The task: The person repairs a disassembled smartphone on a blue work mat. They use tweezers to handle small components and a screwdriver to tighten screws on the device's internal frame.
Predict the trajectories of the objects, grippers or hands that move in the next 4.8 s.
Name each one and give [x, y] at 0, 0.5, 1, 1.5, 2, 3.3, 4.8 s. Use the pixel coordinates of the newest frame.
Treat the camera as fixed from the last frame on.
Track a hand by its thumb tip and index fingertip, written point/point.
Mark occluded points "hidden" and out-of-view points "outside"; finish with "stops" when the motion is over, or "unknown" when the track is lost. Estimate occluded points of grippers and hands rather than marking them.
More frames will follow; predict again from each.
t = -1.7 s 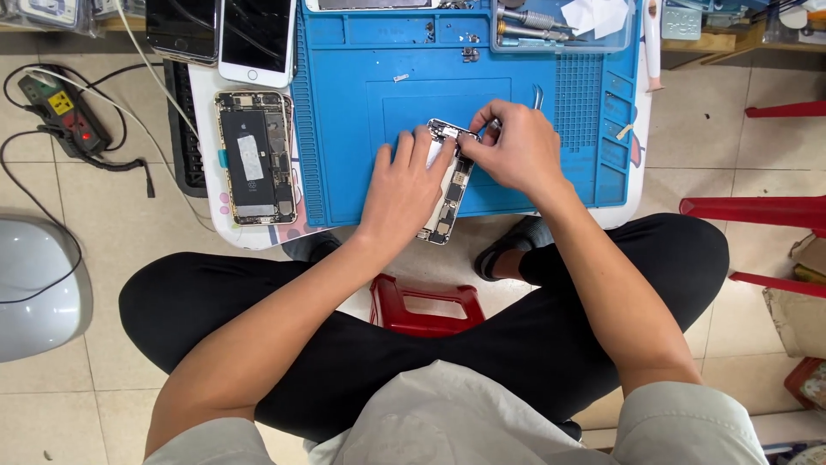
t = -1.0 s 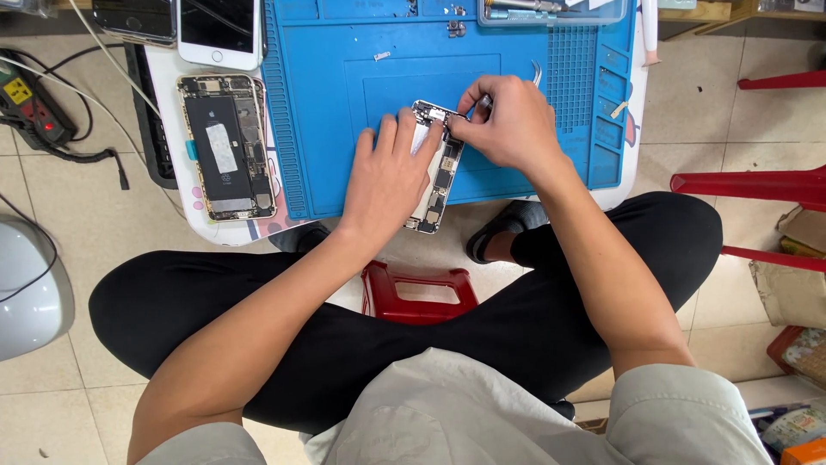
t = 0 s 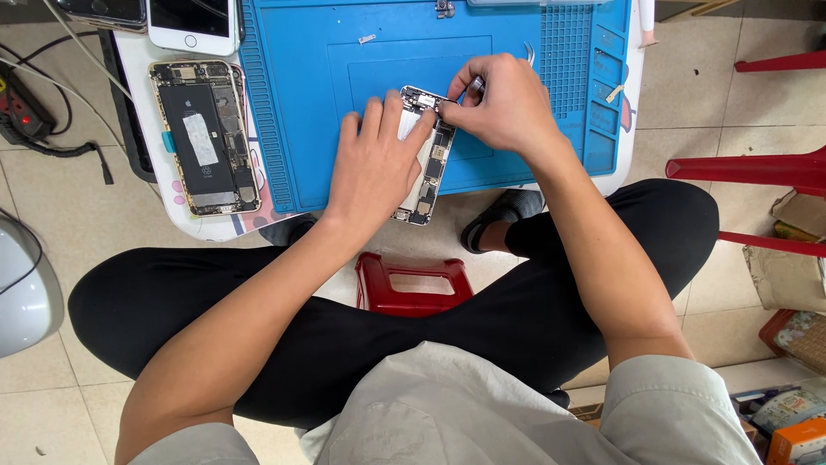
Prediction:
silver precision screwdriver: [475, 88] [476, 86] [473, 86] [475, 82] [473, 82] [470, 83] [454, 80]
left hand: [409, 149]/[428, 107] [409, 148]/[428, 108] [407, 148]/[429, 106] [413, 151]/[429, 106] [409, 150]/[426, 107] [411, 146]/[408, 108] [412, 144]/[412, 108]
right hand: [450, 107]/[454, 106] [448, 106]/[453, 105] [445, 109]/[454, 104] [444, 108]/[454, 103] [444, 106]/[453, 105] [433, 98]/[449, 100] [422, 98]/[433, 101]

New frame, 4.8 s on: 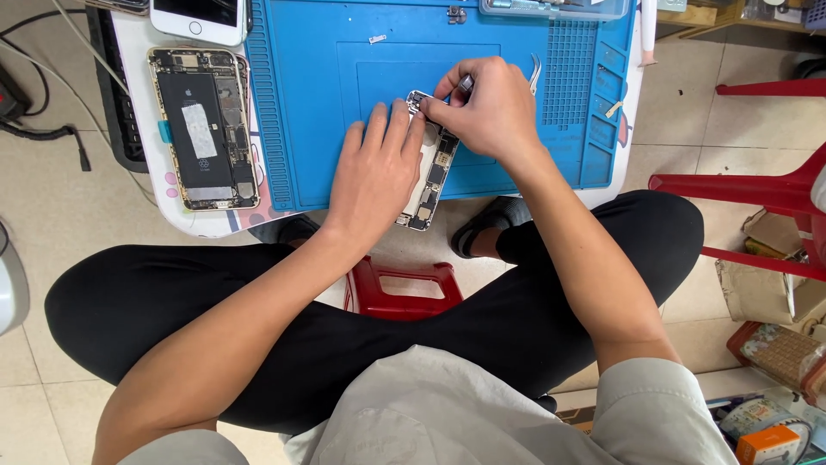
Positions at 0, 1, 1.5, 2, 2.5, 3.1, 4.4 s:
opened silver phone chassis without battery: [421, 160] [417, 162] [420, 160] [419, 158] [422, 144] [397, 131] [387, 130]
silver precision screwdriver: [463, 87] [456, 91] [482, 77] [604, 16] outside stops
curved metal tweezers: [533, 80] [533, 80] [533, 80] [533, 80] [533, 80] [533, 80] [539, 128]
left hand: [417, 148]/[419, 112] [419, 158]/[417, 115] [418, 152]/[424, 104] [436, 150]/[419, 99] [457, 172]/[420, 102] [415, 160]/[440, 114] outside/[339, 5]
right hand: [429, 103]/[440, 106] [427, 102]/[441, 103] [457, 80]/[447, 93] outside/[602, 16] outside [552, 56]/[536, 35] [549, 123]/[548, 115]

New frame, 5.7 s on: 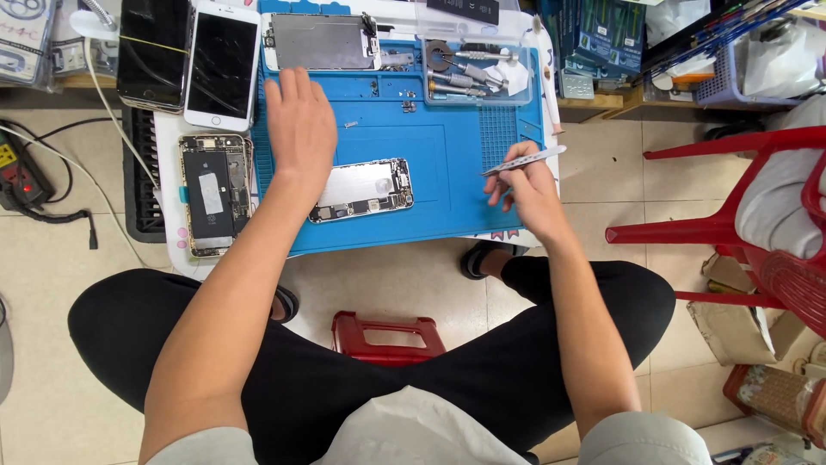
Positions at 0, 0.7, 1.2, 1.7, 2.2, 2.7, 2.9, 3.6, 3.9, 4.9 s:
curved metal tweezers: [525, 160] [474, 157] [491, 140] [472, 159] [468, 156] [468, 157] [468, 157] [467, 159] stops
left hand: [309, 100]/[305, 97] [392, 148]/[405, 152] [408, 143]/[420, 149] [414, 147]/[423, 149] [412, 148]/[419, 150] [415, 149]/[421, 150] [416, 146]/[421, 150] [419, 150]/[423, 149] [417, 151]/[419, 151] [415, 165]/[419, 169]
right hand: [506, 175]/[508, 165] [456, 167]/[458, 164] [461, 138]/[467, 140] [439, 151]/[447, 147] [439, 150]/[447, 146] [439, 151]/[446, 147] [439, 149]/[447, 145] [436, 150]/[444, 148] [433, 152]/[439, 149] [437, 160]/[437, 164]

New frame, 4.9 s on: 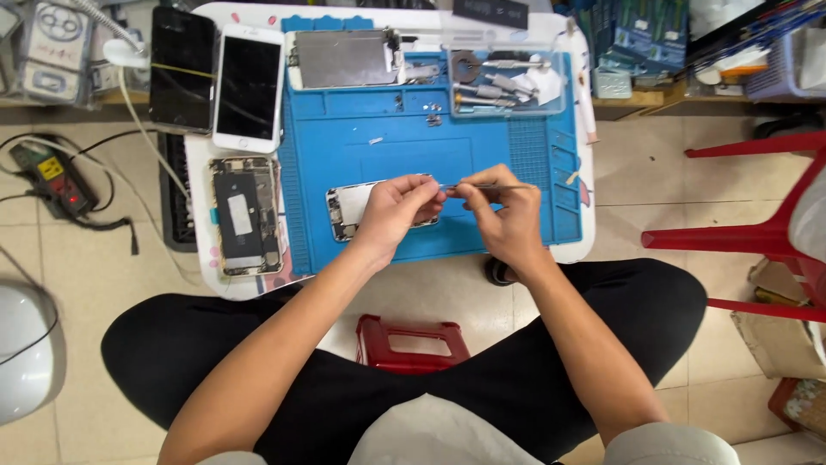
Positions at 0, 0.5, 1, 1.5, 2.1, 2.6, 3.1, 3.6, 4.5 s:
curved metal tweezers: [490, 187] [501, 176] [500, 179] [484, 196] [483, 188] [474, 176] [469, 178] [467, 176] [480, 170]
left hand: [437, 185]/[442, 188] [435, 181]/[449, 186] [432, 175]/[447, 182] [433, 183]/[441, 183] [430, 181]/[437, 182] [428, 215]/[422, 184] stops
right hand: [460, 182]/[460, 186] [472, 175]/[470, 177] [467, 177]/[468, 176] [454, 189]/[455, 185] [454, 182]/[454, 184] [452, 171]/[448, 176] [446, 174]/[445, 177] [446, 175]/[445, 177] [459, 167]/[457, 166]

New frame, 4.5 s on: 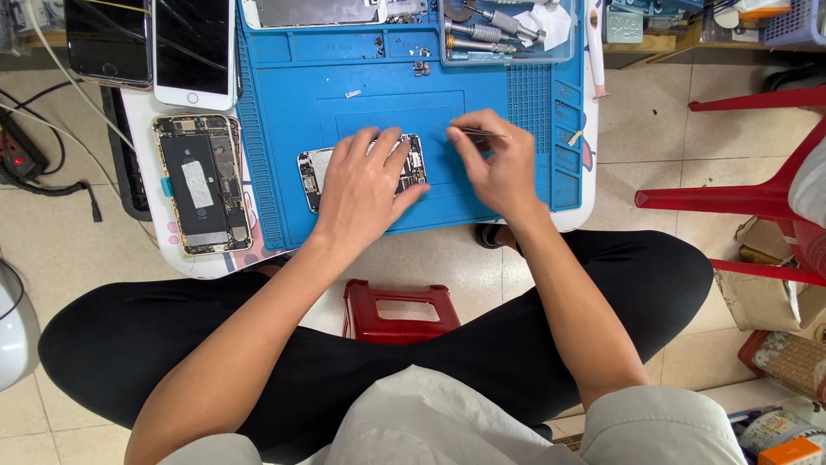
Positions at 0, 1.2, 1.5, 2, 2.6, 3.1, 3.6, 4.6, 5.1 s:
silver precision screwdriver: [505, 22] [505, 22] [505, 22] [505, 22] [505, 22] [507, 21] [468, 131] [461, 129] [457, 129]
curved metal tweezers: [476, 132] [460, 149] [458, 149] [482, 145] [472, 159] [472, 159] [472, 159] hidden hidden
right hand: [451, 127]/[450, 127] [438, 141]/[433, 142] [436, 142]/[431, 144] [468, 125]/[462, 124] [522, 48]/[517, 35] [514, 27]/[527, 18] [470, 132]/[470, 124] [447, 134]/[449, 127] [443, 135]/[447, 125]

